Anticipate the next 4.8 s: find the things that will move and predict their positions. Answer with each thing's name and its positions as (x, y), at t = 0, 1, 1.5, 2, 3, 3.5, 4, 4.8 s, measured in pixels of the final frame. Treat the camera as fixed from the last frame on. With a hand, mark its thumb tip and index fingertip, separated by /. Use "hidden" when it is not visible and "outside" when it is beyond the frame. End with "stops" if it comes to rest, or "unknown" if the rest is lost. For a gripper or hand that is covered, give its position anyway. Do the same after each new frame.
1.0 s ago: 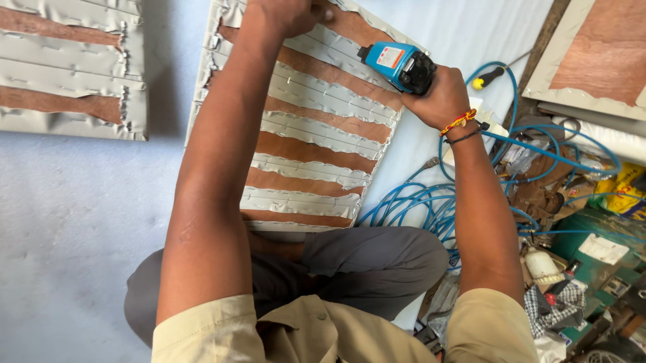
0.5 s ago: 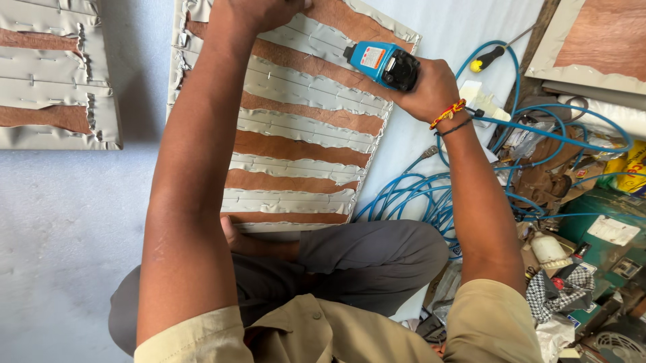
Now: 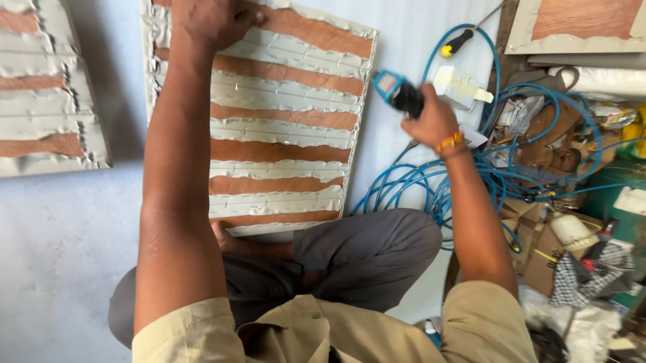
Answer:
blue and black pneumatic staple gun: (398, 93) (387, 129) (400, 137) stops
left hand: (256, 17)/(241, 11) outside (286, 1)/outside outside outside (311, 5)/outside outside (331, 4)/outside
right hand: (406, 118)/(419, 91) (382, 136)/(390, 129) (383, 35)/(393, 26) outside outside (368, 25)/(366, 19) (365, 28)/(362, 23) (362, 42)/(359, 32)

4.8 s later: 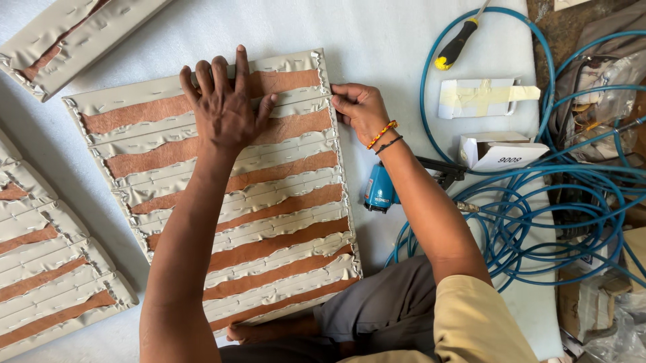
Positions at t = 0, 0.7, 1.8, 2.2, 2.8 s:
left hand: (273, 93)/(237, 49) (276, 92)/(238, 45) (279, 90)/(235, 58) (282, 95)/(236, 62) (286, 100)/(239, 57)
right hand: (334, 98)/(329, 88) (329, 97)/(328, 89) (328, 102)/(329, 93) (331, 105)/(332, 94) (336, 115)/(325, 87)

